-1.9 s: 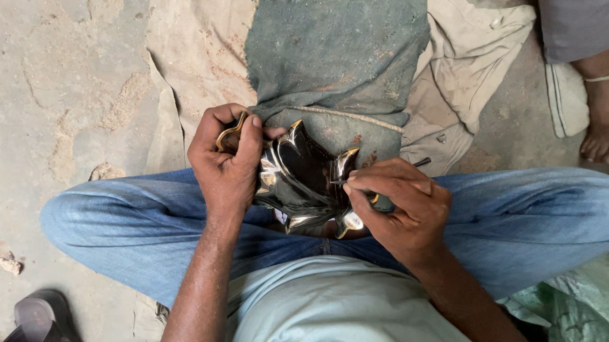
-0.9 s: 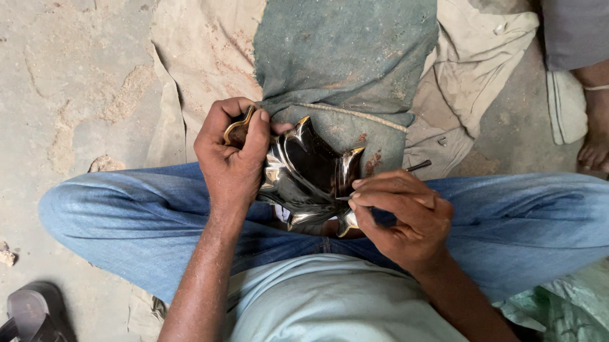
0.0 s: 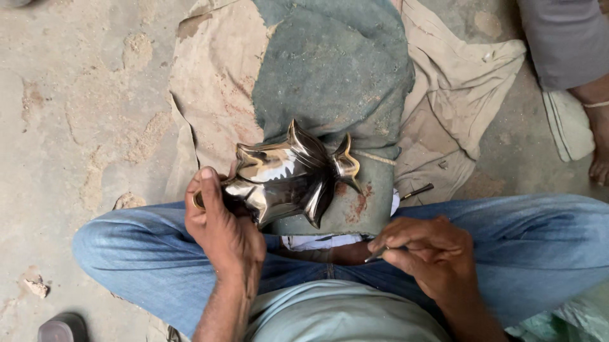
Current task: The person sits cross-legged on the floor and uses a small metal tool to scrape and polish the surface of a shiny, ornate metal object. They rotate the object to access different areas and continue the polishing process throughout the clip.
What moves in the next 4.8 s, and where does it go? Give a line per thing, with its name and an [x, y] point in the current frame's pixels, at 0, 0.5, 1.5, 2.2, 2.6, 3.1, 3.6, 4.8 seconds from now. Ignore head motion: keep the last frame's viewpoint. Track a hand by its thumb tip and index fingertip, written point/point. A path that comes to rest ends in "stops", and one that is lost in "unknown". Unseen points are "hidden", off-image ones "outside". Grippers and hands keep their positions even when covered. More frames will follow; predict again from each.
shiny ornate metal vase: [281, 179] [287, 194] [319, 229] [321, 226] [324, 227] [320, 230] [319, 232] [326, 231]
small pointed metal scraping tool: [383, 250] [369, 212] [369, 205] [372, 200] [375, 202] [370, 208] [370, 216] [381, 228]
left hand: [203, 175]/[212, 172] [237, 204]/[230, 202] [318, 277]/[306, 283] [319, 273]/[310, 276] [323, 274]/[311, 281] [319, 278]/[309, 282] [319, 279]/[308, 283] [326, 280]/[311, 293]
right hand: [388, 260]/[393, 246] [371, 222]/[376, 207] [363, 208]/[368, 200] [365, 203]/[370, 193] [367, 205]/[372, 196] [365, 210]/[370, 201] [365, 218]/[368, 210] [375, 233]/[379, 227]

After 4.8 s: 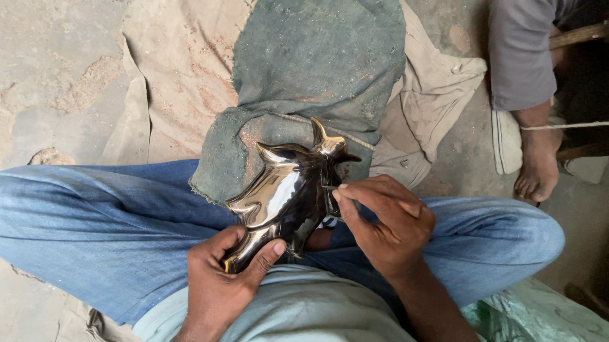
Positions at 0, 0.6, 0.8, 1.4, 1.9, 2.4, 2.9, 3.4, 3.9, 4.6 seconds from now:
small pointed metal scraping tool: [345, 189] [349, 197] [349, 200] [350, 209] [370, 205] [369, 202] [355, 212] [350, 210] [353, 215] [357, 219]
left hand: [280, 244]/[262, 257] [282, 247]/[266, 257] [282, 247]/[266, 258] [281, 247]/[266, 255] [276, 243]/[270, 248] [277, 241]/[272, 244] [281, 242]/[275, 246] stops
right hand: [338, 195]/[345, 187] [342, 200]/[348, 196] [342, 206]/[349, 201] [341, 214]/[351, 211] [369, 207]/[376, 204] [366, 207]/[377, 203] [345, 217]/[356, 214] [341, 217]/[350, 212] [345, 221]/[352, 218] [347, 225]/[356, 222]

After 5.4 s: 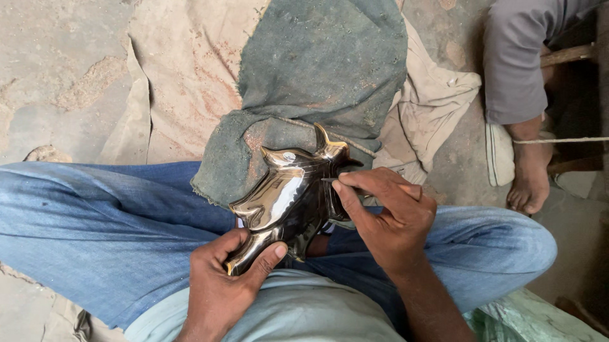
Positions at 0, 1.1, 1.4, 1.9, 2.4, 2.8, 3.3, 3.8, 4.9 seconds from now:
shiny ornate metal vase: [288, 199] [288, 203] [288, 202] [294, 203] [294, 204] [294, 205] [296, 205] [298, 204] [286, 147]
small pointed metal scraping tool: [346, 181] [344, 197] [345, 202] [354, 214] [354, 212] [354, 216] [358, 226] [360, 231] [347, 168]
left hand: [280, 249]/[270, 250] [281, 252]/[270, 256] [282, 250]/[269, 258] [288, 252]/[275, 256] [289, 255]/[275, 262] [288, 254]/[274, 260] [290, 255]/[276, 263] [291, 253]/[279, 256] [307, 235]/[299, 216]
right hand: [337, 186]/[348, 177] [339, 199]/[344, 193] [339, 205]/[344, 197] [347, 220]/[357, 214] [348, 218]/[355, 211] [347, 221]/[354, 217] [349, 230]/[358, 227] [348, 234]/[359, 232] [349, 172]/[356, 160]

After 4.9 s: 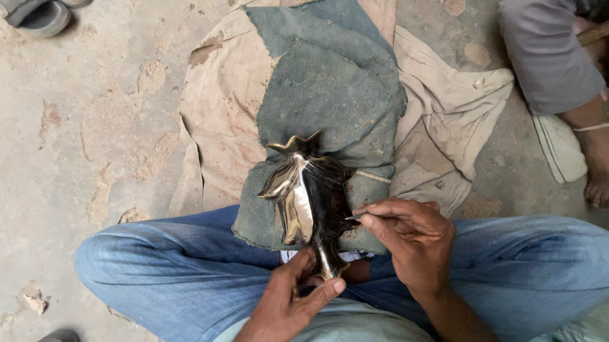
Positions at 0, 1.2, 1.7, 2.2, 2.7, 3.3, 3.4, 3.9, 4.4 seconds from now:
shiny ornate metal vase: [310, 201] [307, 158] [291, 151] [281, 136] [275, 136] [275, 137] [276, 138] [277, 140] [281, 140]
small pointed metal scraping tool: [366, 217] [351, 146] [320, 117] [302, 96] [299, 94] [296, 94] [297, 95] [299, 105] [304, 118]
left hand: [339, 285]/[333, 263] [313, 106]/[298, 101] [302, 97]/[288, 93] [291, 83]/[279, 79] [284, 80]/[274, 78] [284, 83]/[274, 81] [285, 84]/[275, 81] [287, 85]/[275, 82] [291, 87]/[278, 83]
right hand: [369, 220]/[373, 209] [344, 150]/[350, 137] [315, 121]/[318, 108] [302, 102]/[299, 88] [298, 98]/[296, 85] [295, 98]/[293, 86] [296, 100]/[295, 87] [300, 108]/[296, 97] [304, 124]/[301, 113]

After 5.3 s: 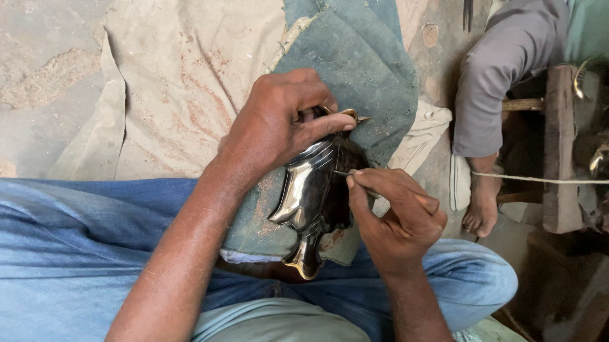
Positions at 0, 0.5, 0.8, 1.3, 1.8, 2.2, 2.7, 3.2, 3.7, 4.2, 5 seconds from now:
shiny ornate metal vase: [317, 185] [316, 191] [316, 193] [315, 198] [316, 201] [316, 200] [321, 198] [321, 196] [320, 194] [320, 195] [321, 200]
small pointed metal scraping tool: [357, 177] [351, 195] [348, 207] [342, 224] [339, 232] [339, 236] [352, 226] [366, 178] [364, 175] [364, 183] [361, 200]
left hand: [349, 128]/[329, 116] [349, 133]/[329, 121] [349, 137]/[329, 123] [347, 141]/[326, 130] [348, 142]/[326, 131] [348, 144]/[328, 133] [354, 142]/[334, 127] [350, 139]/[333, 125] [349, 136]/[332, 126] [349, 139]/[331, 127] [351, 145]/[331, 132]
right hand: [351, 182]/[360, 174] [347, 200]/[356, 195] [342, 211]/[351, 208] [336, 227]/[346, 228] [334, 235]/[343, 236] [332, 237]/[342, 240] [344, 228]/[355, 225] [360, 182]/[369, 172] [356, 179]/[365, 170] [357, 187]/[366, 178] [352, 203]/[362, 199]

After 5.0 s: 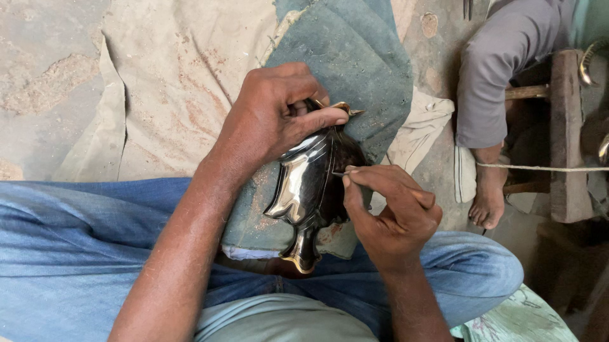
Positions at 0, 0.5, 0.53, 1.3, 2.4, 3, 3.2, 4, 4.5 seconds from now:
shiny ornate metal vase: [314, 179] [313, 180] [312, 181] [310, 181] [310, 183] [285, 174] stops
small pointed metal scraping tool: [354, 176] [352, 188] [352, 188] [342, 204] [351, 191] [322, 141] [322, 139] [320, 142] [322, 159]
left hand: [341, 121]/[322, 109] [342, 122]/[322, 110] [343, 122]/[322, 110] [339, 124]/[320, 111] [338, 124]/[319, 112] [315, 111]/[295, 97] [316, 112]/[296, 99] [316, 117]/[294, 103] [318, 117]/[295, 101]
right hand: [346, 180]/[355, 175] [344, 192]/[352, 187] [344, 193]/[351, 188] [334, 208]/[343, 206] [346, 191]/[352, 186] [314, 143]/[320, 131] [315, 143]/[320, 131] [315, 143]/[319, 132] [320, 158]/[323, 149]

